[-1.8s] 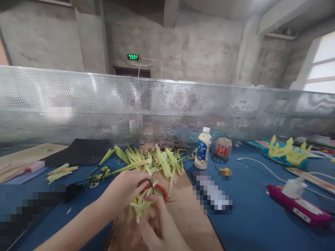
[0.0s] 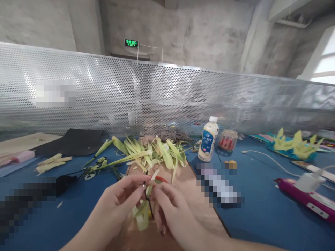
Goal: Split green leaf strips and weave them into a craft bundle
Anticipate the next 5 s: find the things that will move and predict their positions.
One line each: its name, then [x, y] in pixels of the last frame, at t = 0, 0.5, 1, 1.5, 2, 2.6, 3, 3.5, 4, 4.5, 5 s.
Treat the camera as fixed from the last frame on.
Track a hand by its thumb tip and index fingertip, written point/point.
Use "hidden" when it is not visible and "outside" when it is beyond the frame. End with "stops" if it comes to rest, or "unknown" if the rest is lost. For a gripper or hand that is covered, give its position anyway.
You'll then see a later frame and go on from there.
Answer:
bundle of pale green leaf strips: [143, 211] [143, 211] [141, 210] [141, 217] [145, 219] [143, 224] [143, 223] [144, 221] [142, 219] [143, 217] [141, 219]
short black string: [148, 197] [148, 198] [146, 193] [149, 201] [151, 206] [144, 205] [145, 207] [149, 205] stops
left hand: [145, 188]/[151, 182] [145, 186]/[151, 181] [144, 183]/[149, 179] [147, 192]/[150, 190] [148, 194]/[150, 185] [146, 200]/[147, 202] [147, 201]/[150, 202] [148, 198]/[152, 199] [147, 192]/[147, 192] [144, 189]/[144, 192] [144, 195]/[142, 196]
right hand: [153, 185]/[152, 199] [155, 186]/[152, 201] [145, 199]/[149, 204] [157, 197]/[150, 198] [156, 195]/[154, 186] [152, 204]/[148, 206] [155, 202]/[149, 205] [154, 196]/[152, 189] [153, 194]/[150, 197] [155, 192]/[152, 196] [154, 199]/[153, 200]

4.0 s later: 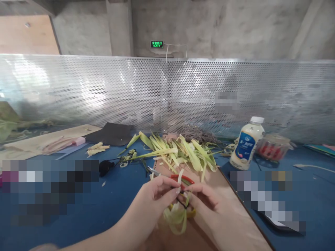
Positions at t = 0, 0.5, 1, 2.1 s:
left hand: [181, 190]/[180, 190] [178, 187]/[176, 189] [177, 193]/[176, 193] [187, 202]/[189, 206]
right hand: [186, 194]/[182, 196] [189, 192]/[185, 195] [189, 199]/[186, 200] [192, 198]/[187, 201]

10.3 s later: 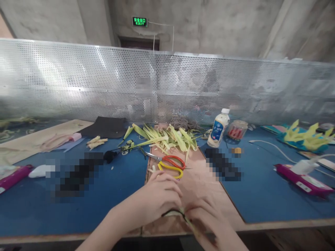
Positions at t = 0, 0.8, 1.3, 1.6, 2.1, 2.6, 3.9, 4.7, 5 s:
bundle of pale green leaf strips: [184, 215] [163, 168] [165, 139] [164, 182] [166, 190] [166, 188] [165, 184] [165, 183] [165, 180]
short black string: [175, 212] [162, 154] [165, 133] [165, 202] [168, 207] [168, 207] [168, 205] [165, 201] [164, 199]
left hand: [177, 204]/[182, 215] [165, 148]/[169, 151] [165, 133]/[170, 133] [154, 192]/[160, 191] [155, 197]/[159, 202] [158, 217]/[169, 214] [164, 206]/[168, 196] [163, 207]/[164, 188] [162, 205]/[166, 185]
right hand: [196, 222]/[188, 224] [181, 154]/[173, 152] [175, 138]/[171, 137] [176, 212]/[166, 206] [180, 215]/[170, 211] [177, 218]/[172, 224] [177, 209]/[170, 210] [173, 197]/[168, 191] [167, 211]/[163, 201]

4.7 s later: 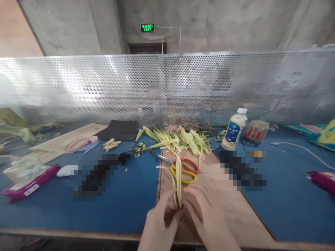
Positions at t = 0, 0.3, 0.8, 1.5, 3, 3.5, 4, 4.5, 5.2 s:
left hand: [178, 212]/[178, 192] [177, 210]/[179, 189] [179, 207]/[182, 198] [176, 213]/[183, 208] [176, 211]/[182, 203] [176, 208]/[180, 208] [181, 213]/[184, 217] [175, 208]/[178, 210] [173, 206]/[173, 209]
right hand: [187, 203]/[183, 196] [182, 217]/[177, 205] [185, 211]/[180, 215] [187, 209]/[184, 216] [187, 211]/[187, 218] [186, 209]/[187, 218] [187, 208]/[188, 217] [189, 206]/[185, 212] [191, 205]/[186, 208]

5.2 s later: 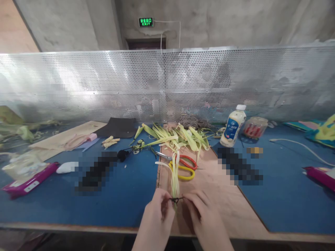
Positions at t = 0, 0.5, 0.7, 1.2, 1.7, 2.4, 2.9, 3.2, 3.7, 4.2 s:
short black string: [176, 200] [175, 200] [176, 200] [176, 198] [175, 200] [176, 201] [172, 197] [170, 198] [170, 200] [173, 200]
left hand: [171, 201]/[171, 204] [170, 200]/[169, 205] [171, 199]/[169, 204] [171, 199]/[168, 200] [170, 198]/[165, 197] [169, 201]/[173, 201] [159, 193]/[162, 201] [155, 192]/[157, 200] [150, 192]/[152, 203] [156, 202]/[157, 213]
right hand: [189, 200]/[184, 203] [191, 200]/[184, 199] [191, 200]/[185, 199] [191, 201]/[185, 200] [190, 201]/[185, 201] [189, 202]/[184, 200] [191, 202]/[183, 202] [190, 204]/[183, 205] [191, 208]/[188, 214] [191, 204]/[188, 206]

